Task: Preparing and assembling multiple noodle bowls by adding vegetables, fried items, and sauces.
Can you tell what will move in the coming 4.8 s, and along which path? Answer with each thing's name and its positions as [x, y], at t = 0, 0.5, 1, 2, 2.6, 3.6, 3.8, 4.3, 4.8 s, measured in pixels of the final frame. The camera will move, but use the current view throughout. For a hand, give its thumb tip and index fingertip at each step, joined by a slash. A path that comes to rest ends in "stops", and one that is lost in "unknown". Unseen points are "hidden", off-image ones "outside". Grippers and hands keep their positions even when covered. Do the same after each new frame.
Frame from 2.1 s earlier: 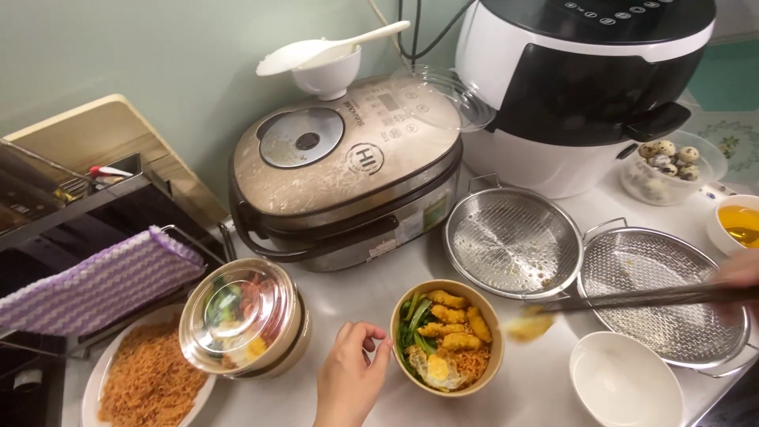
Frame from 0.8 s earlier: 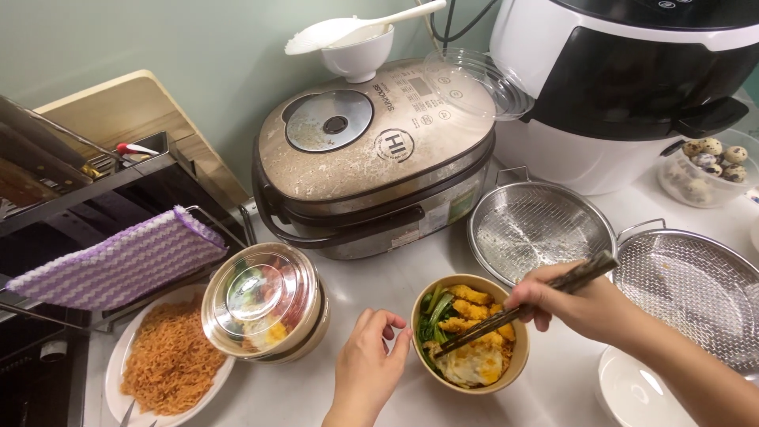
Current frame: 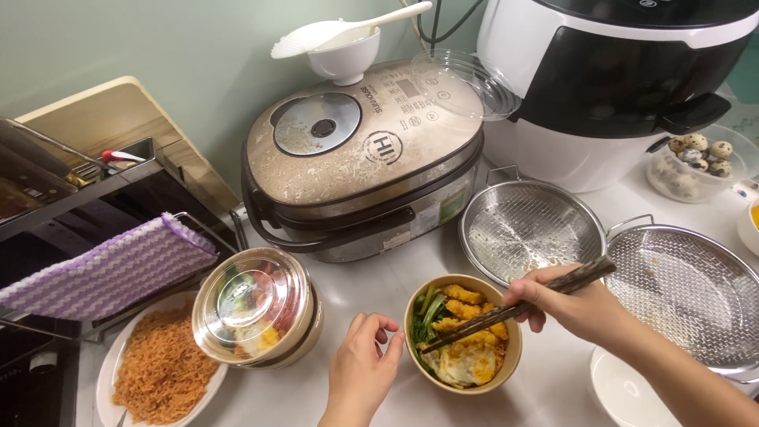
dark wooden chopsticks: [519, 307] [522, 304] [522, 306] [577, 324] [580, 330] [531, 302] [520, 297] [533, 275] [531, 286]
small fried egg: [444, 362] [444, 362] [444, 362] [444, 362] [444, 362] [444, 362] [439, 359] [425, 342] [443, 354]
right hand: [518, 280]/[511, 301] [520, 274]/[518, 299] [536, 262]/[521, 299] [558, 316]/[559, 327] [560, 316]/[557, 324] [524, 278]/[516, 294] [506, 281]/[498, 287] [539, 227]/[532, 272] [526, 244]/[526, 280]

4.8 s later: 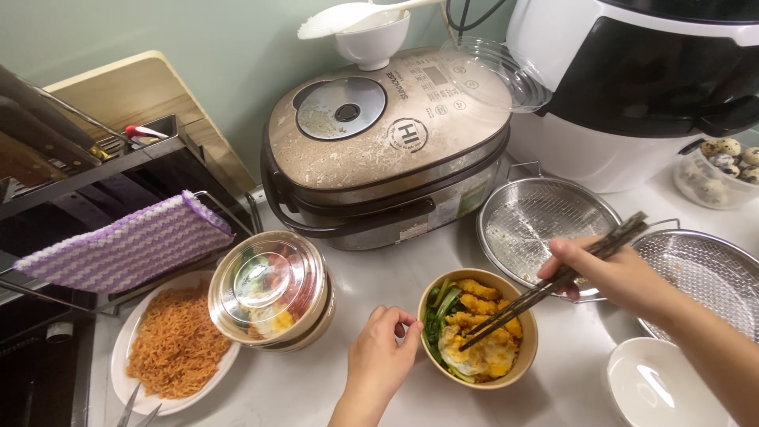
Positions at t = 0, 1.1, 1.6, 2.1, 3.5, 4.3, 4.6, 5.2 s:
dark wooden chopsticks: [554, 282] [585, 302] [626, 319] [614, 331] outside stops
small fried egg: [459, 344] [460, 350] [474, 356] stops
red sauce squeeze bottle: hidden hidden hidden hidden outside outside [707, 201] [592, 231]
left hand: [418, 326]/[412, 328] [420, 325]/[413, 328] [421, 326]/[414, 328] [420, 326]/[413, 329] outside outside/[750, 213] [638, 359]/[610, 254] [551, 333]/[533, 257]
right hand: [552, 238]/[549, 275] [595, 273]/[575, 298] [625, 296]/[605, 312] [589, 330]/[583, 330] outside outside [654, 271]/[658, 211] [555, 285]/[553, 242]

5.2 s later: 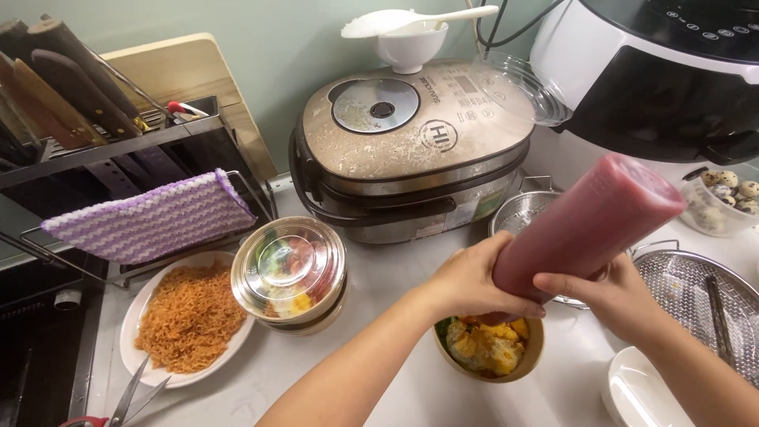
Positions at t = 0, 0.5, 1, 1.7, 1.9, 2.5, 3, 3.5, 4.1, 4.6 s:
red sauce squeeze bottle: [581, 235] [594, 222] [609, 215] [622, 229] [632, 223] [639, 226] [619, 222] [596, 232] [686, 248] outside
left hand: [538, 318]/[527, 254] [548, 302]/[540, 241] [561, 301]/[551, 237] [587, 313]/[573, 252] [596, 311]/[579, 258] [584, 316]/[579, 244] [565, 312]/[563, 241] [543, 315]/[547, 242] [582, 242]/[599, 221] outside
right hand: [545, 281]/[545, 245] [553, 278]/[561, 237] [566, 267]/[571, 232] [584, 278]/[587, 245] [590, 279]/[592, 244] [585, 286]/[593, 244] [572, 277]/[578, 237] [552, 281]/[565, 236] [718, 245]/[666, 242] outside

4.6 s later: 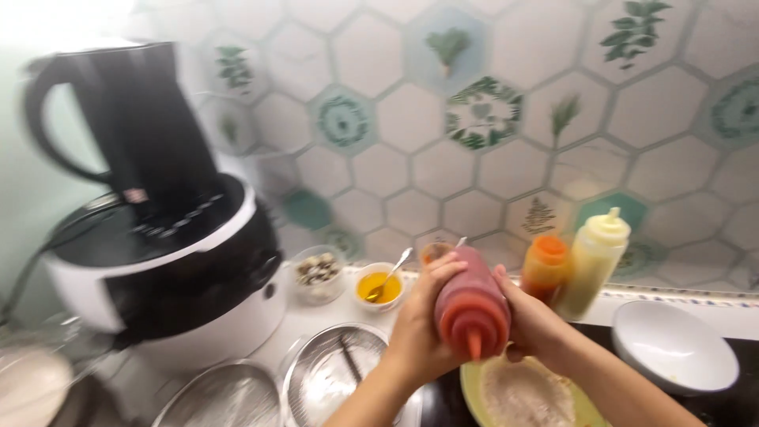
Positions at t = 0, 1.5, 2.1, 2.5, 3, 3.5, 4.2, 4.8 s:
orange sauce squeeze bottle: [544, 270] outside outside outside outside outside outside outside
left hand: [487, 342]/[459, 267] outside outside outside outside outside outside outside
right hand: [493, 263]/[466, 308] outside/[297, 354] outside outside/[180, 409] outside outside outside outside

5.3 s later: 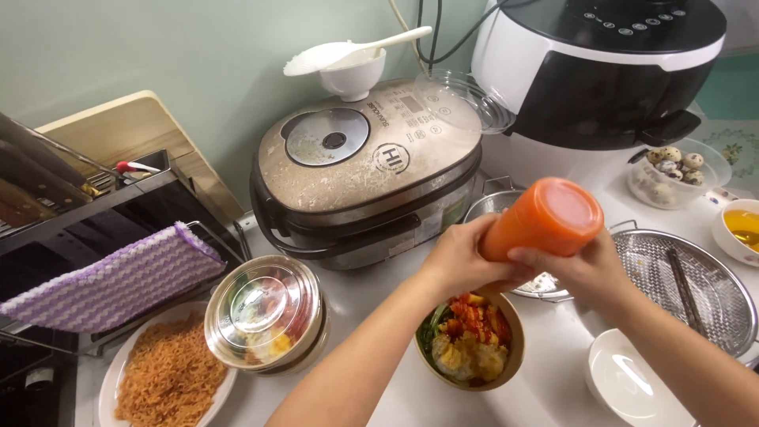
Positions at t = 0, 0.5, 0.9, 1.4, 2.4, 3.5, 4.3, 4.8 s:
orange sauce squeeze bottle: [538, 228] [549, 252] [555, 245] [562, 242] [536, 236] [538, 232] [521, 236] [528, 249]
left hand: [523, 275]/[516, 222] [541, 299]/[528, 249] [550, 296]/[538, 249] [546, 295]/[543, 242] [517, 284]/[518, 238] [516, 280]/[514, 235] [502, 287]/[501, 241] [515, 300]/[510, 252]
right hand: [522, 259]/[533, 209] [535, 274]/[543, 219] [542, 276]/[551, 218] [541, 275]/[557, 218] [515, 267]/[533, 215] [516, 262]/[532, 213] [499, 264]/[518, 217] [509, 277]/[525, 221]

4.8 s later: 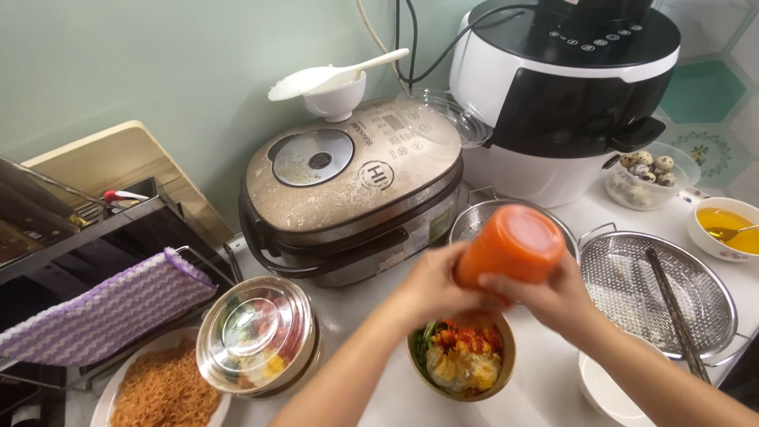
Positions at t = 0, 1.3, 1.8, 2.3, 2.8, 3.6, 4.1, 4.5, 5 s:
orange sauce squeeze bottle: [506, 254] [614, 266] outside outside hidden hidden hidden hidden hidden
clear plastic bowl lid: [444, 119] [444, 119] [444, 119] [444, 119] [444, 119] [530, 243] [462, 330] stops
left hand: [497, 304]/[491, 258] [660, 323]/[649, 222] outside outside [747, 286]/[732, 247] [395, 294]/[401, 290] [425, 318]/[410, 313] [417, 323]/[404, 291] [417, 326]/[411, 291]
right hand: [491, 282]/[503, 227] [675, 257]/[600, 275] outside outside unknown

